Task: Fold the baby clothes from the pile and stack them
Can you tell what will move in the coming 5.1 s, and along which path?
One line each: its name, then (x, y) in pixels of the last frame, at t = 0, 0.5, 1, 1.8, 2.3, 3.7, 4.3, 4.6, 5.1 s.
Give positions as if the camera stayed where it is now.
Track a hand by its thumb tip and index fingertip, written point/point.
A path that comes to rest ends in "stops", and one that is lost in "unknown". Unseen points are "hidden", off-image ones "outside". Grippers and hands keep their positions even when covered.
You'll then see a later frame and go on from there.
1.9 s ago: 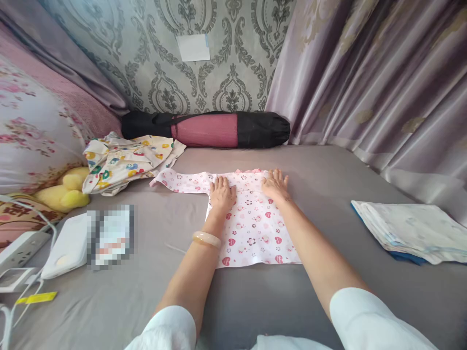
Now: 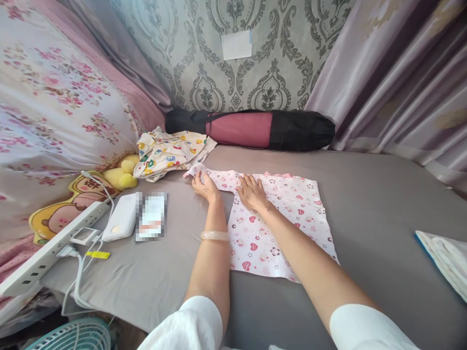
left hand: (203, 174)/(200, 170) (197, 169)/(194, 171) (197, 167)/(194, 163) (209, 145)/(215, 139) (228, 145)/(228, 137) (296, 203)/(298, 196) (263, 186)/(261, 178) (258, 187)/(256, 178) (258, 184)/(250, 177)

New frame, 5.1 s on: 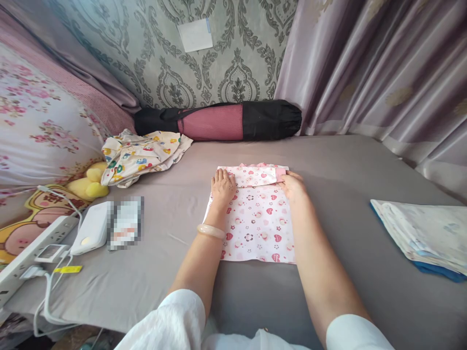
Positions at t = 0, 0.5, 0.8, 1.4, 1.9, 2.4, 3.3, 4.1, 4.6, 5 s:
left hand: (232, 176)/(226, 170) (233, 175)/(231, 167) (248, 180)/(249, 170) (240, 175)/(234, 168) (234, 174)/(228, 167) (236, 174)/(231, 165) (239, 178)/(234, 170) (241, 179)/(240, 171) (236, 184)/(234, 174) (232, 195)/(230, 181)
right hand: (278, 177)/(280, 169) (283, 172)/(285, 164) (253, 183)/(245, 173) (259, 178)/(263, 170) (271, 177)/(276, 169) (270, 176)/(276, 168) (263, 177)/(263, 168) (258, 173)/(262, 165) (267, 177)/(269, 167) (267, 198)/(267, 183)

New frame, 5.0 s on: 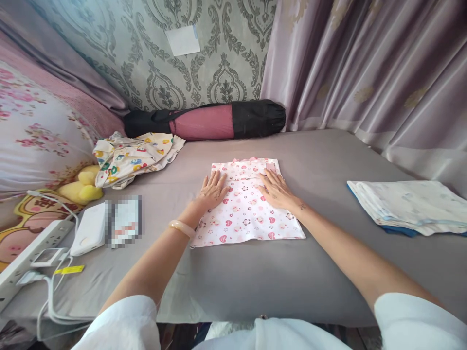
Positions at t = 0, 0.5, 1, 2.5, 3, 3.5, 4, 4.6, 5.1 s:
pink patterned baby shirt: (245, 200) (245, 200) (247, 201) (249, 222) (248, 202) (246, 196) (246, 190) stops
left hand: (228, 187)/(225, 175) (215, 219)/(208, 203) (204, 231)/(196, 237) (191, 249)/(195, 247) (191, 196)/(203, 195) (203, 180)/(211, 178) (209, 172)/(211, 170) (215, 176)/(204, 172) (238, 187)/(236, 173)
right hand: (260, 187)/(259, 175) (279, 221)/(274, 205) (294, 225)/(298, 230) (324, 249)/(314, 246) (306, 209)/(294, 188) (289, 189)/(286, 175) (282, 176)/(279, 170) (279, 178)/(281, 170) (261, 180)/(256, 169)

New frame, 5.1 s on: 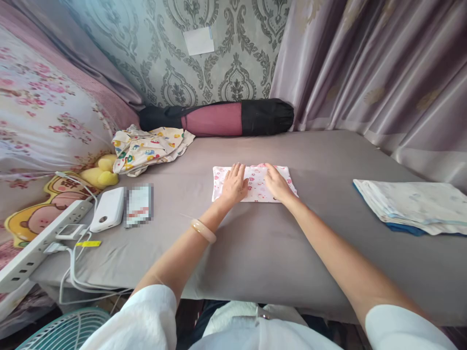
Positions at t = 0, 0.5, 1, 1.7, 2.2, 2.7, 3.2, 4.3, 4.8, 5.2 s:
left hand: (245, 180)/(243, 166) (249, 183)/(249, 173) (243, 179)/(239, 171) (228, 177)/(221, 170) (250, 180)/(250, 169) (251, 182)/(251, 173) (250, 181)/(244, 172) (242, 178)/(230, 171) (234, 177)/(225, 171) (212, 163)/(215, 164)
right hand: (267, 174)/(263, 163) (252, 182)/(251, 173) (261, 180)/(266, 171) (277, 175)/(286, 169) (257, 180)/(254, 168) (256, 181)/(253, 171) (260, 181)/(260, 171) (270, 178)/(275, 169) (281, 175)/(286, 169) (272, 173)/(277, 165)

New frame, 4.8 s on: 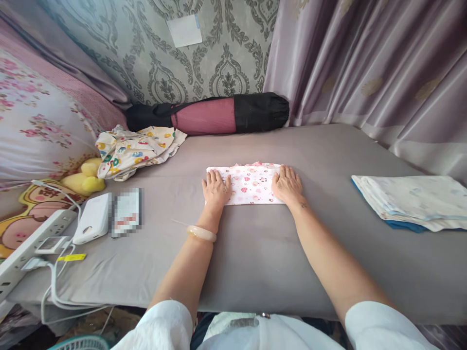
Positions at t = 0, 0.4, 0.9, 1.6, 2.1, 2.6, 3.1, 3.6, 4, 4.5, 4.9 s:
left hand: (228, 177)/(219, 171) (203, 164)/(207, 164) (189, 175)/(191, 174) (188, 176)/(189, 175) (188, 177)/(188, 174) (186, 177)/(187, 175) (184, 176)/(185, 174) (183, 177)/(184, 174) (183, 176)/(184, 175) (182, 176)/(183, 174) (201, 168)/(202, 167)
right hand: (277, 174)/(282, 167) (268, 171)/(273, 163) (263, 173)/(267, 165) (246, 174)/(250, 165) (235, 178)/(240, 167) (226, 179)/(231, 169) (214, 181)/(218, 170) (211, 179)/(211, 169) (206, 179)/(207, 169) (205, 190)/(207, 177) (220, 182)/(220, 170)

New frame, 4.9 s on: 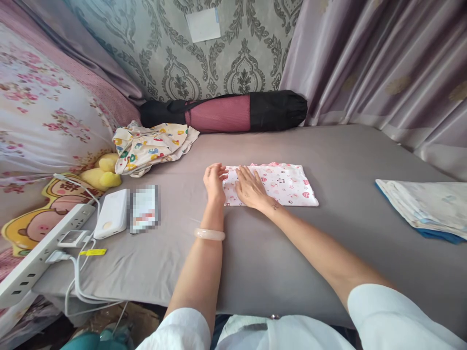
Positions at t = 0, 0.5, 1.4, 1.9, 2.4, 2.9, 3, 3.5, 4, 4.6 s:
left hand: (218, 168)/(220, 166) (246, 184)/(248, 179) (254, 183)/(252, 176) (253, 184)/(249, 176) (251, 183)/(246, 175) (249, 180)/(243, 172) (248, 180)/(242, 170) (250, 177)/(243, 175) (242, 173)/(240, 168) (242, 173)/(240, 168)
right hand: (237, 182)/(236, 170) (248, 183)/(248, 172) (262, 182)/(261, 171) (270, 180)/(270, 170) (280, 175)/(284, 167) (284, 174)/(288, 166) (288, 175)/(291, 167) (292, 178)/(293, 172) (293, 172)/(290, 167) (293, 172)/(291, 167)

